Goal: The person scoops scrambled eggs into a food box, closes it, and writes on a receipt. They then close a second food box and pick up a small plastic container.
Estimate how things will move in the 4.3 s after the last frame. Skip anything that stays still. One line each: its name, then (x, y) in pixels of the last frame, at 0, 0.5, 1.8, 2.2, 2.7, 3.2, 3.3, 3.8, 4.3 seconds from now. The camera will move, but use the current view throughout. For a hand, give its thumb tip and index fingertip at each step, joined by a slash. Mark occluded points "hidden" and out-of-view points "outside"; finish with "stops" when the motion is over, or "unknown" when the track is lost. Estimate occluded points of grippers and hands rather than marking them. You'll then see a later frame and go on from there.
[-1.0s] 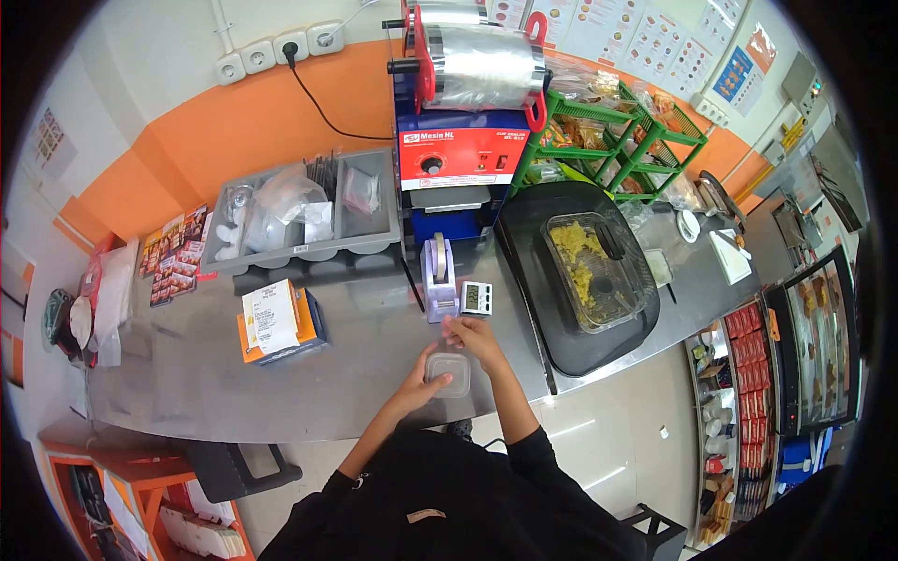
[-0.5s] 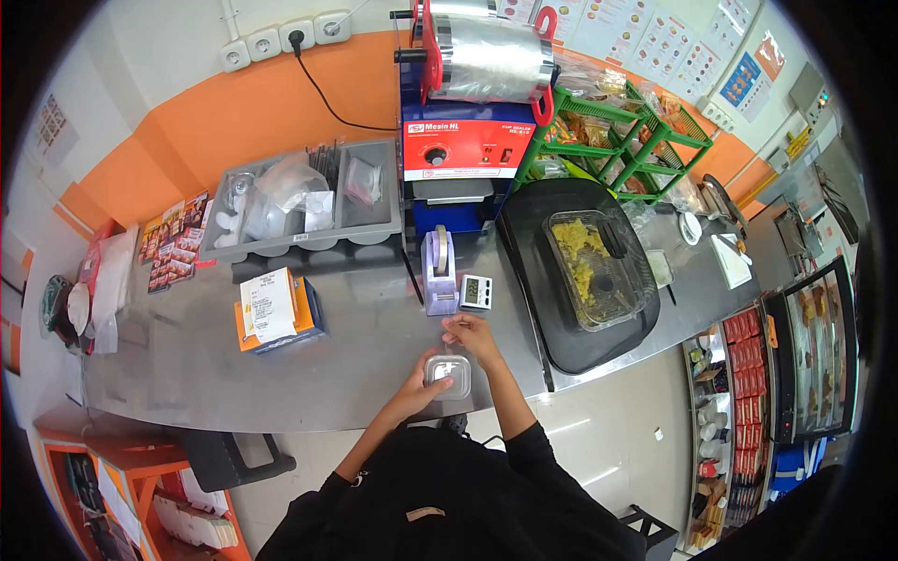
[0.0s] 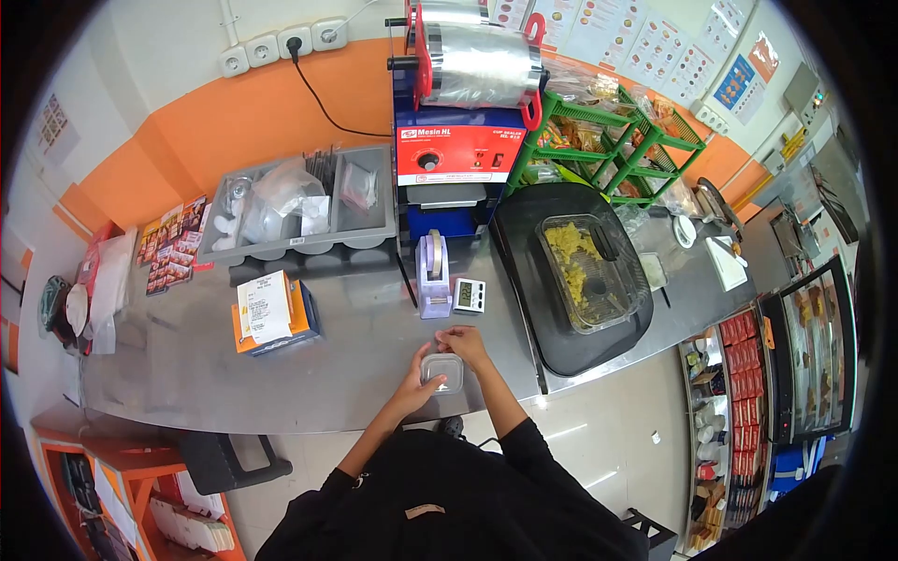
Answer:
small clear plastic container with lid: (442, 373) (444, 387) (433, 410) (406, 449) (406, 426) (423, 401) (420, 392) (420, 371) (386, 341)
left hand: (445, 377)/(429, 345) (446, 394)/(433, 354) (433, 413)/(438, 387) (390, 455)/(407, 430) (380, 429)/(400, 392) (415, 382)/(422, 363) (411, 374)/(416, 360) (406, 360)/(400, 350) (369, 338)/(347, 334)
right hand: (436, 332)/(439, 335) (440, 348)/(441, 354) (443, 389)/(427, 397) (433, 419)/(420, 430) (432, 434)/(436, 450) (432, 423)/(432, 435) (433, 421)/(439, 438) (430, 394)/(429, 408) (416, 388)/(416, 389)

